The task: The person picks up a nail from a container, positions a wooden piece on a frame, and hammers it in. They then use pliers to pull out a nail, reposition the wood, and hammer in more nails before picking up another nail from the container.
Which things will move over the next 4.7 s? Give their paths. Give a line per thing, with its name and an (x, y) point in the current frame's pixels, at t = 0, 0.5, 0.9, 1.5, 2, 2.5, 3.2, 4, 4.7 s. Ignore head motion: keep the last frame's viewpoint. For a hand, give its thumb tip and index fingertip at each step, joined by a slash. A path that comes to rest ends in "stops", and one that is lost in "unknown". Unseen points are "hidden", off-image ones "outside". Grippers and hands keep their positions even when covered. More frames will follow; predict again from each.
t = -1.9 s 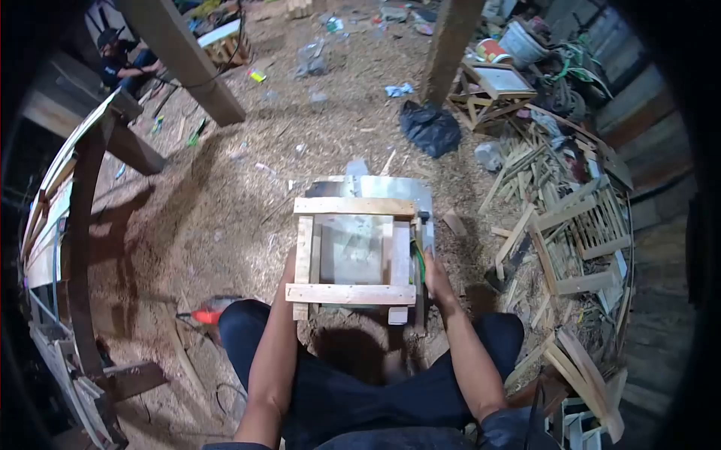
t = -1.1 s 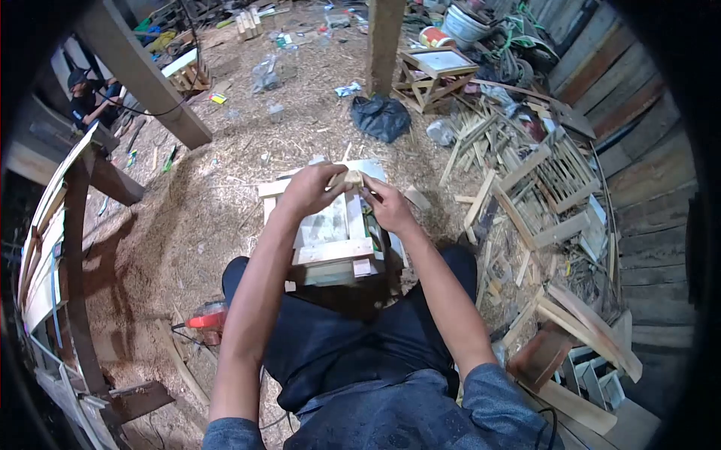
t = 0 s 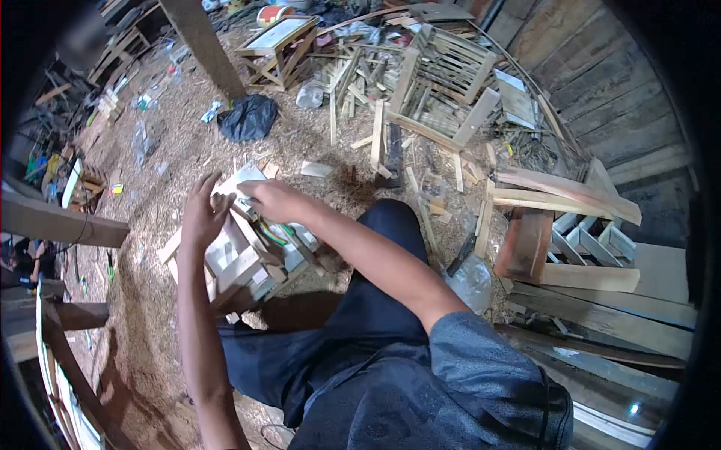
clear plastic nail container: hidden (433, 184) (430, 189) (387, 200) stops
small metal nail: hidden hidden hidden hidden hidden hidden (409, 204) (428, 228) (324, 158)
left hand: (232, 194)/(222, 172) (421, 182)/(417, 177) (417, 188)/(415, 188) (373, 203)/(369, 200) (375, 205)/(370, 203) (391, 198)/(392, 191) (404, 201)/(404, 195) (425, 225)/(426, 221) (322, 167)/(322, 162)
right hand: (249, 201)/(243, 188) (440, 183)/(443, 180) (436, 198)/(437, 199) (401, 202)/(400, 197) (396, 204)/(395, 198) (398, 197)/(397, 193) (416, 206)/(415, 203) (433, 230)/(434, 227) (333, 158)/(329, 154)

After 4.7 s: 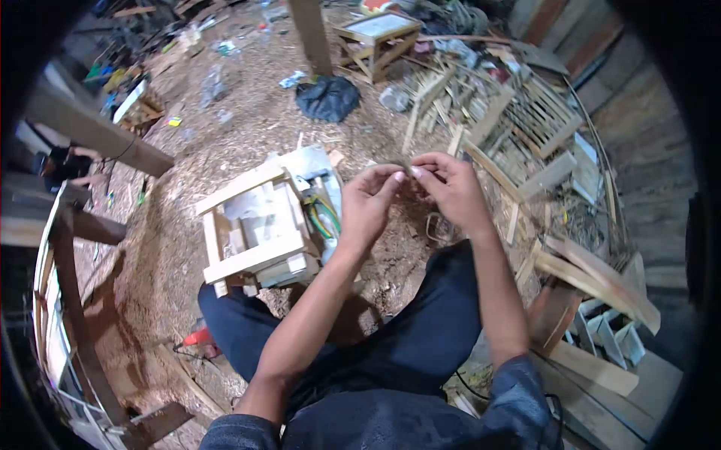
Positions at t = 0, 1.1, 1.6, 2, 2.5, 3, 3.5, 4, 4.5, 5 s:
small metal nail: (407, 170) (251, 155) (245, 161) (258, 162) (260, 164) (264, 163) (281, 163) (283, 165) (287, 167) (287, 169)
left hand: (403, 178)/(403, 173) (239, 153)/(248, 142) (248, 154)/(253, 156) (263, 159)/(265, 165) (263, 161)/(265, 167) (267, 157)/(268, 160) (282, 160)/(282, 158) (284, 164)/(284, 161) (285, 171)/(285, 163) (289, 170)/(286, 168)
right hand: (416, 173)/(412, 167) (280, 184)/(288, 156) (288, 182)/(292, 163) stops

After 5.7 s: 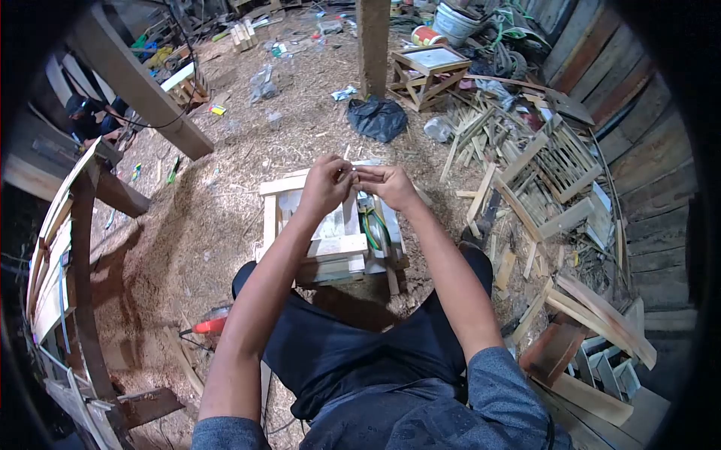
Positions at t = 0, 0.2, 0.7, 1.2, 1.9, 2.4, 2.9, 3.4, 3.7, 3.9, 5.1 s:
wooden-handled hammer: (386, 242) (386, 242) (385, 238) (403, 197) (379, 203) (389, 202) (387, 201) (391, 191) (383, 178) (371, 169) (388, 181)
right hand: (357, 186)/(352, 170) (359, 185)/(354, 167) (374, 203)/(384, 208) (395, 163)/(396, 166) (397, 219)/(395, 190) (409, 231)/(407, 198) (406, 231)/(404, 198) (410, 225)/(411, 195) (387, 208)/(393, 191) (370, 198)/(374, 184) (410, 209)/(409, 190)

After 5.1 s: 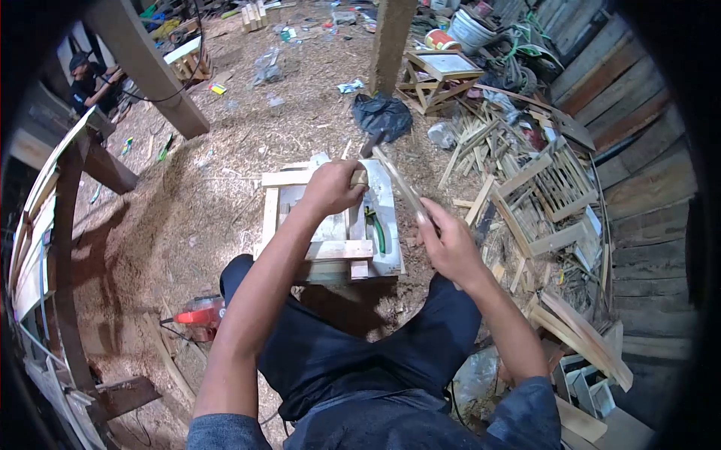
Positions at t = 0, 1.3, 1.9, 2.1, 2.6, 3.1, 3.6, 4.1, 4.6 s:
wooden-handled hammer: (403, 189) (409, 210) (405, 205) (407, 197) (398, 199) (404, 201) (410, 194) (379, 159) (390, 163)
left hand: (364, 188)/(360, 175) (364, 187)/(360, 173) (352, 181)/(360, 150) (349, 175)/(358, 156) (357, 181)/(359, 170) (356, 185)/(347, 143) (361, 192)/(355, 172) (350, 189)/(349, 169) (368, 191)/(357, 174)
right hand: (421, 221)/(421, 199) (431, 244)/(429, 208) (425, 250)/(428, 217) (418, 240)/(421, 214) (422, 255)/(424, 221) (427, 257)/(431, 219) (407, 230)/(411, 223) (363, 189)/(371, 179) (390, 205)/(394, 190)

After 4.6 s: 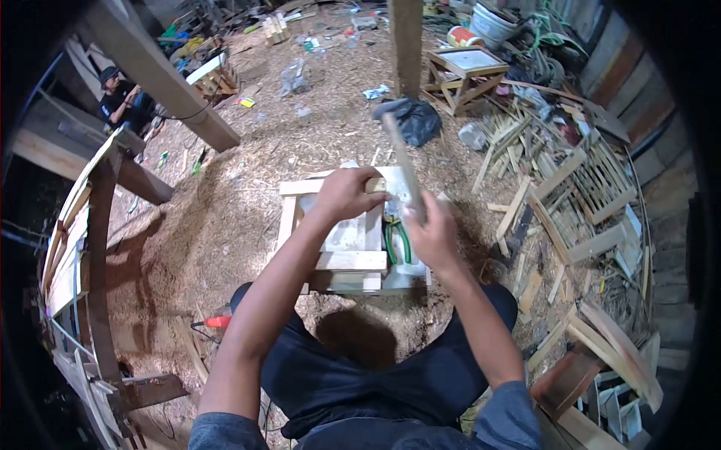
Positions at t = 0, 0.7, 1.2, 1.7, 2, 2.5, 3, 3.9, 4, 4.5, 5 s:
wooden-handled hammer: (406, 169) (417, 218) (419, 199) (418, 196) (422, 207) (413, 209) (418, 199) (421, 199) (412, 224) (409, 228) (410, 165)
left hand: (386, 200)/(375, 181) (388, 200)/(375, 185) (393, 203)/(375, 186) (402, 222)/(365, 183) (389, 194)/(373, 158) (358, 167)/(345, 187) (358, 170)/(345, 185) (355, 169)/(347, 181) (355, 173)/(347, 182) (357, 172)/(348, 181) (362, 169)/(347, 184)
right hand: (407, 213)/(411, 197) (451, 273)/(448, 232) (447, 269)/(448, 228) (448, 271)/(452, 228) (446, 282)/(450, 239) (439, 277)/(440, 235) (442, 284)/(440, 240) (446, 274)/(451, 233) (447, 274)/(453, 230) (436, 279)/(443, 238) (383, 212)/(397, 201)

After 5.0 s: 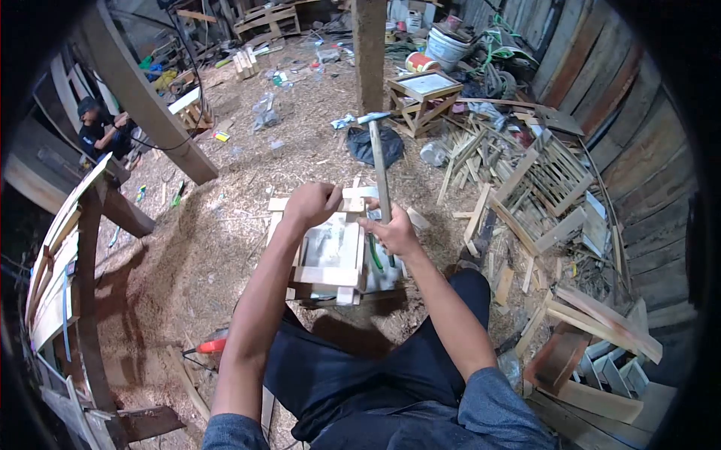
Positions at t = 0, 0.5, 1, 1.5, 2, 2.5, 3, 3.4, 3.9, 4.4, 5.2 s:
small wooden stool frame: (322, 245) (321, 265) (313, 233) (329, 252) (320, 210) (327, 223) (312, 215) (323, 228) (321, 226) (314, 231) (329, 263)
wooden-handled hammer: (381, 180) (310, 181) (403, 136) (381, 171) (398, 158) (403, 189) (379, 209) (394, 220) (381, 211) (377, 152) (379, 182)
left hand: (341, 187)/(327, 202) (307, 190)/(309, 209) (313, 157)/(307, 185) (334, 175)/(322, 201) (350, 222)/(346, 200) (377, 259)/(375, 239) (351, 260)/(351, 245) (352, 279)/(351, 258) (354, 267)/(358, 244) (338, 230)/(339, 217) (348, 215)/(340, 220)
right hand: (361, 221)/(372, 212) (333, 239)/(342, 215) (358, 199)/(378, 184) (362, 228)/(362, 220) (369, 219)/(369, 204) (385, 230)/(383, 227) (359, 246)/(358, 236) (377, 260)/(380, 250) (365, 250)/(369, 240) (359, 189)/(366, 195) (364, 231)/(371, 222)

